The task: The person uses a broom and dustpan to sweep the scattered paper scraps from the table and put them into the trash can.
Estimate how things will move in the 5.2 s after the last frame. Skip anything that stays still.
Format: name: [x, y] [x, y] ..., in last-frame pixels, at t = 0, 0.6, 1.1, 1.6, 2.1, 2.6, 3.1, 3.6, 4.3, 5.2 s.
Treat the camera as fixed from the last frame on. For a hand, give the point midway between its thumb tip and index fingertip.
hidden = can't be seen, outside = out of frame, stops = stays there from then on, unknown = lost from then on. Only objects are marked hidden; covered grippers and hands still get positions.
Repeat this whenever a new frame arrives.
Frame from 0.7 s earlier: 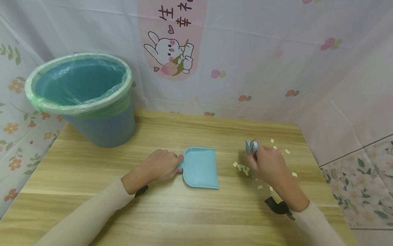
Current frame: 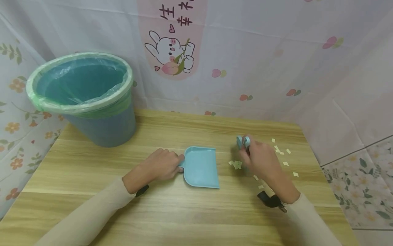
light blue dustpan: [200, 167] [201, 167] [201, 167] [200, 167] [200, 167] [201, 167] [201, 167] [201, 166] [198, 150] [184, 126]
small blue hand broom: [243, 145] [241, 147] [236, 152] [238, 154] [227, 155] [226, 152] [235, 156] stops
bunch of yellow paper scraps: [236, 165] [236, 165] [234, 165] [231, 167] [216, 171] [203, 174] [203, 174] [205, 172] [202, 157] [190, 134]
left hand: [181, 167] [183, 167] [183, 166] [183, 166] [183, 166] [182, 166] [182, 166] [183, 165] [177, 152] [159, 130]
right hand: [247, 148] [246, 150] [242, 154] [243, 157] [231, 157] [234, 146] [241, 148] [242, 147] stops

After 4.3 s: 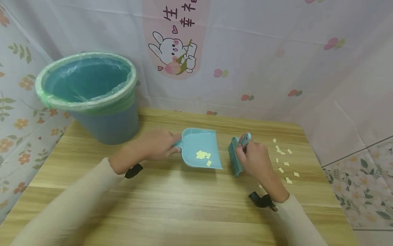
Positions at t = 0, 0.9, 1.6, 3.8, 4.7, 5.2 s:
light blue dustpan: [200, 148] [186, 124] [170, 105] hidden [76, 59] [78, 62]
bunch of yellow paper scraps: [203, 156] [192, 133] [177, 114] hidden hidden hidden
left hand: [179, 150] [161, 128] [142, 108] unknown

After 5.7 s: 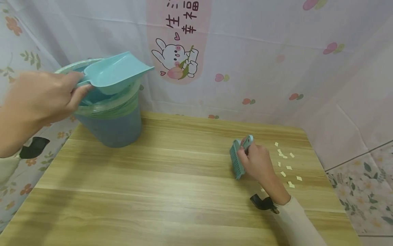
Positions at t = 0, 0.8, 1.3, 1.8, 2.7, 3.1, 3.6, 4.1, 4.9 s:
light blue dustpan: [116, 72] [183, 118] [204, 143] [214, 160] [215, 168] [215, 170] stops
left hand: [76, 91] [154, 124] [178, 146] [190, 161] [196, 168] [197, 170] stops
right hand: [246, 149] [245, 149] [246, 149] [248, 149] [251, 149] [251, 149] [251, 149] [251, 150] [256, 147]

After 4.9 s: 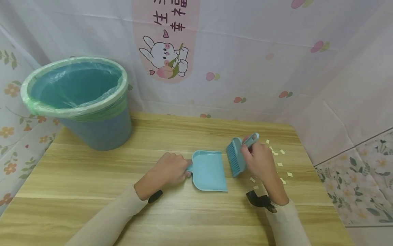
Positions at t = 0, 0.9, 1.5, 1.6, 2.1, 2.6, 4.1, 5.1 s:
small blue hand broom: [237, 155] [284, 165] [283, 175] [276, 171] [259, 162] [263, 156] [254, 158] [256, 166]
bunch of yellow paper scraps: hidden [256, 180] [256, 180] [256, 180] [250, 173] [248, 172] [245, 170] [243, 169]
right hand: [248, 146] [297, 160] [288, 175] [282, 173] [266, 159] [269, 154] [261, 151] [263, 161]

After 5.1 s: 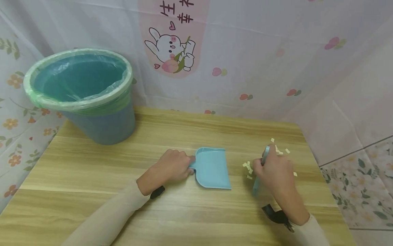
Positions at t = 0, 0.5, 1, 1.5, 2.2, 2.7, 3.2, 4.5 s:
light blue dustpan: [212, 168] [212, 168] [211, 168] [211, 168] [212, 168] [211, 168] [211, 168] [208, 156]
small blue hand broom: [262, 165] [258, 159] [248, 157] [257, 155] [233, 164] [240, 160] [244, 159] [245, 159]
bunch of yellow paper scraps: [248, 168] [246, 164] [245, 165] [199, 164] [199, 164] [199, 164] [199, 164] [195, 152]
left hand: [194, 169] [193, 169] [193, 169] [193, 169] [193, 169] [193, 168] [194, 168] [187, 157]
right hand: [268, 161] [267, 150] [254, 158] [260, 160] [236, 163] [246, 155] [251, 151] [252, 151]

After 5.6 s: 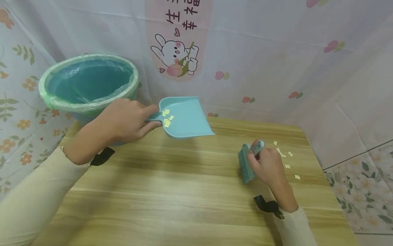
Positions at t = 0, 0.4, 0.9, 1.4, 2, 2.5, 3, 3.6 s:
light blue dustpan: [184, 118] [169, 103] [144, 88] [115, 76] [84, 71] [86, 72] [89, 73] [81, 66]
bunch of yellow paper scraps: [168, 119] [152, 105] [128, 93] [99, 83] [66, 77] hidden hidden hidden
left hand: [156, 122] [141, 107] [114, 94] [85, 81] [50, 68] unknown

